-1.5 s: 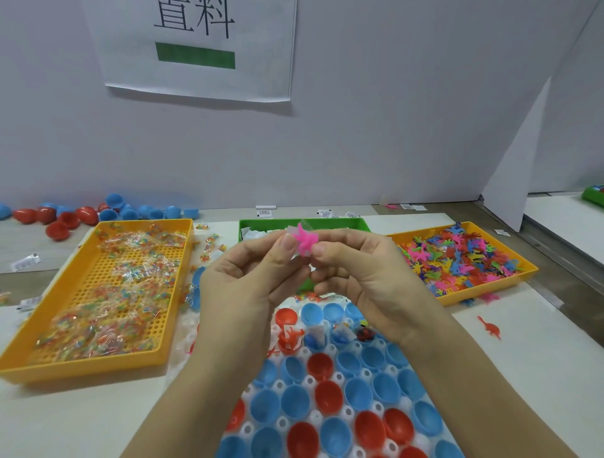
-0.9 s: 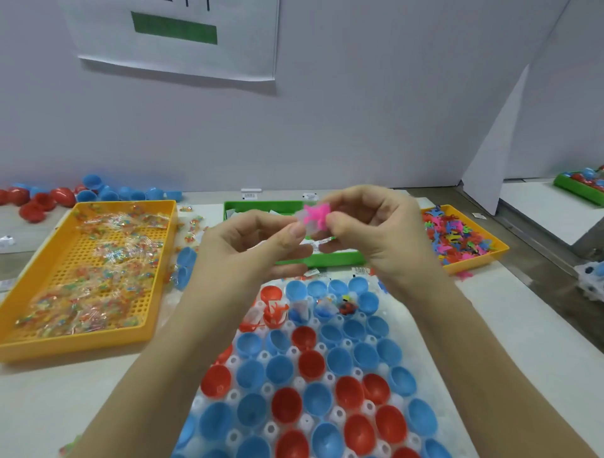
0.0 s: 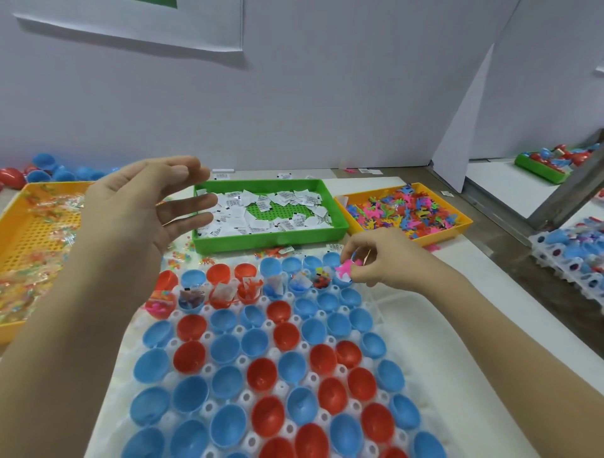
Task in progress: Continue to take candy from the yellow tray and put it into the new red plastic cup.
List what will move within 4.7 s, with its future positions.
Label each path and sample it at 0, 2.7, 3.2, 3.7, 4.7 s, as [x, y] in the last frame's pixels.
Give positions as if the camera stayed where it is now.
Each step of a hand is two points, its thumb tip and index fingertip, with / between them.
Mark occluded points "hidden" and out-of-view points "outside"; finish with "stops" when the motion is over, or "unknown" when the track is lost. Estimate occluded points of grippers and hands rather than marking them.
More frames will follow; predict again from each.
right hand: [346, 275]/[339, 265] [349, 265]/[338, 262] [346, 280]/[331, 267] [352, 264]/[349, 217] [284, 212]/[280, 187]

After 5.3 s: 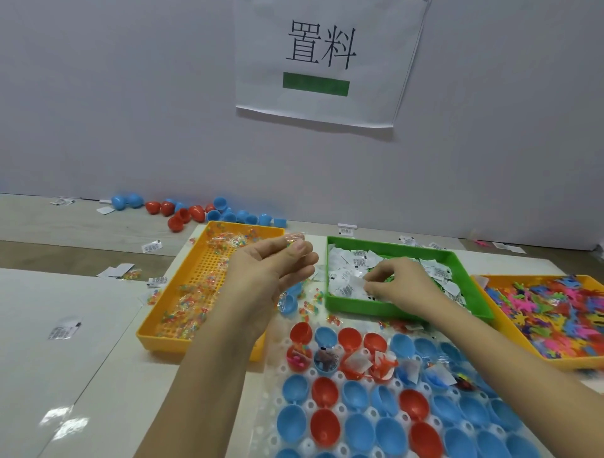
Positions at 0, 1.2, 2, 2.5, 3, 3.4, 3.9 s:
white barcode label with candy packet: [295, 237] [341, 260] [335, 256] [336, 260] [336, 264] [364, 273] [358, 266]
dark blue toy dinosaur: hidden hidden hidden hidden hidden [424, 291] [362, 266]
left hand: [303, 245]/[304, 240] [334, 250]/[351, 252] [334, 262]/[332, 248] unknown
right hand: [363, 285]/[362, 282] [349, 259]/[357, 244] [478, 251]/[486, 242] [526, 329]/[520, 314] [564, 282]/[550, 274] [425, 279]/[441, 235] [369, 265]/[387, 215]

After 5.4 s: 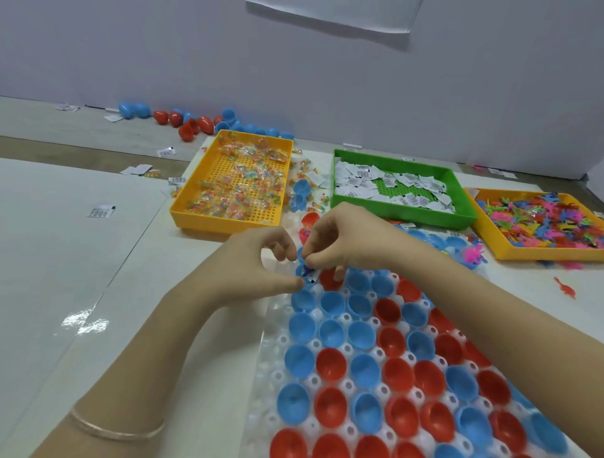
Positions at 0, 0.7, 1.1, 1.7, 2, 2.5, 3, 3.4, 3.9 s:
clear candy packet: hidden hidden hidden hidden hidden [315, 134] [331, 147] [328, 144] [336, 142]
white paper label: hidden hidden hidden hidden hidden hidden [374, 165] [361, 139] [345, 140]
left hand: [305, 283]/[298, 262] [240, 195]/[259, 184] [240, 193]/[237, 191] [238, 163]/[230, 160] [321, 133]/[320, 142] [321, 138]/[324, 137] [328, 149]/[330, 142] [325, 139]/[332, 140] [333, 136]/[345, 135]
right hand: [307, 262]/[305, 262] [335, 226]/[336, 223] [350, 207]/[348, 207] [347, 192]/[345, 190] [339, 165]/[335, 157] [357, 194]/[356, 185] [373, 163]/[373, 163] [362, 133]/[361, 130] [348, 133]/[347, 135]

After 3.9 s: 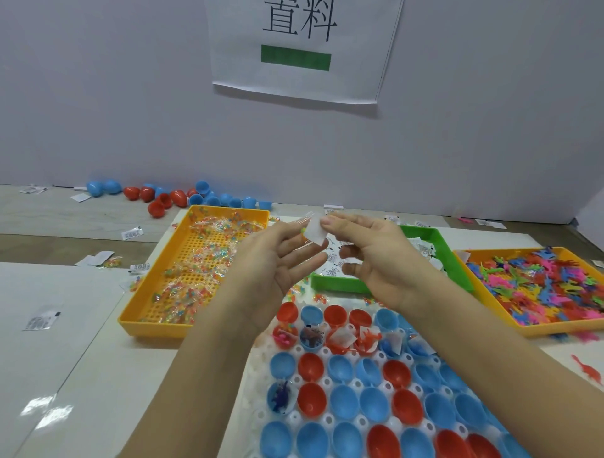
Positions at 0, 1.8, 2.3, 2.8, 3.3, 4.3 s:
white paper label: [316, 229] [350, 244] [369, 258] [364, 259] [349, 277] [320, 393]
red toy dinosaur: hidden [526, 262] [378, 252] [367, 249] [352, 263] [316, 382]
left hand: [303, 225]/[315, 225] [347, 252]/[349, 238] [366, 257]/[375, 247] [366, 261]/[375, 248] [351, 271]/[363, 257] [281, 406]/[287, 364]
right hand: [318, 222]/[318, 223] [533, 266]/[515, 252] [387, 249]/[384, 240] [382, 253]/[369, 247] [358, 263]/[356, 256] [326, 381]/[321, 379]

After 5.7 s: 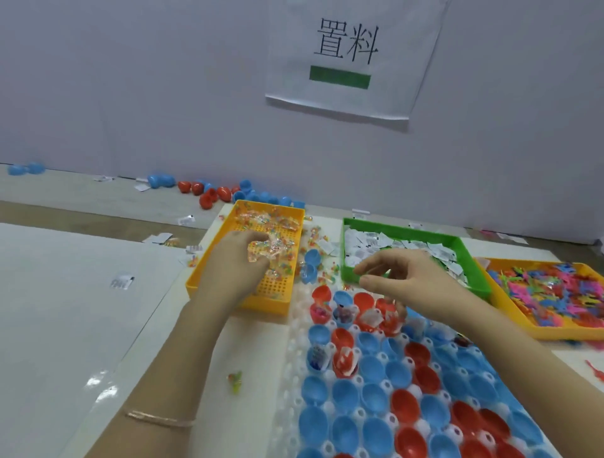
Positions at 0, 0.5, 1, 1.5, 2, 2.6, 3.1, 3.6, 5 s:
clear candy packet: hidden [265, 244] [304, 216] [339, 216] [353, 225] [354, 221] [351, 226] [384, 221] [388, 236]
white barcode label: hidden hidden hidden hidden hidden [395, 255] [402, 239] [385, 225] [397, 226]
left hand: [266, 254]/[267, 231] [268, 234]/[266, 228] [307, 217]/[312, 216] [339, 214]/[338, 208] [358, 227]/[336, 215] [362, 219]/[352, 215] [350, 226]/[355, 213] [380, 227]/[384, 215] [390, 237]/[388, 225]
right hand: [357, 278]/[353, 274] [349, 256]/[343, 251] [363, 239]/[359, 234] [384, 266]/[382, 264] [381, 260]/[384, 253] [394, 252]/[394, 245] [407, 234]/[401, 230] [383, 226]/[388, 218] [556, 296]/[550, 274]

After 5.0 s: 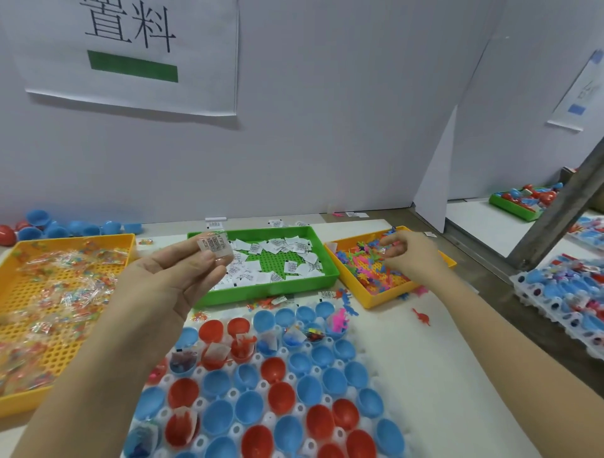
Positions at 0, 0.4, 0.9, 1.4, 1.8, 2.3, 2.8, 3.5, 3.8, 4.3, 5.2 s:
clear candy packet: [219, 253] [244, 260] hidden hidden hidden hidden hidden [222, 412] stops
white barcode label: [214, 245] [239, 252] [241, 247] [247, 251] [223, 290] [224, 413] [217, 415] stops
orange-red toy dinosaur: [386, 250] [318, 234] [242, 244] [246, 243] [225, 285] [222, 409] [220, 415] [211, 418] stops
left hand: [209, 259]/[212, 242] [233, 266]/[234, 249] [247, 256]/[250, 238] [250, 247]/[247, 234] [219, 293]/[221, 276] [42, 359]/[39, 333] [4, 372]/[15, 337] [21, 378]/[42, 347] [82, 329]/[66, 301] [89, 307]/[90, 309] [66, 300]/[58, 309]
right hand: [386, 263]/[380, 245] [327, 226]/[342, 194] [256, 232]/[290, 183] [258, 234]/[293, 174] [221, 290]/[220, 273] [229, 398]/[224, 391] [218, 402]/[219, 395] [206, 378]/[214, 373] [218, 351]/[214, 348] [232, 313]/[227, 308] [259, 258]/[265, 268]

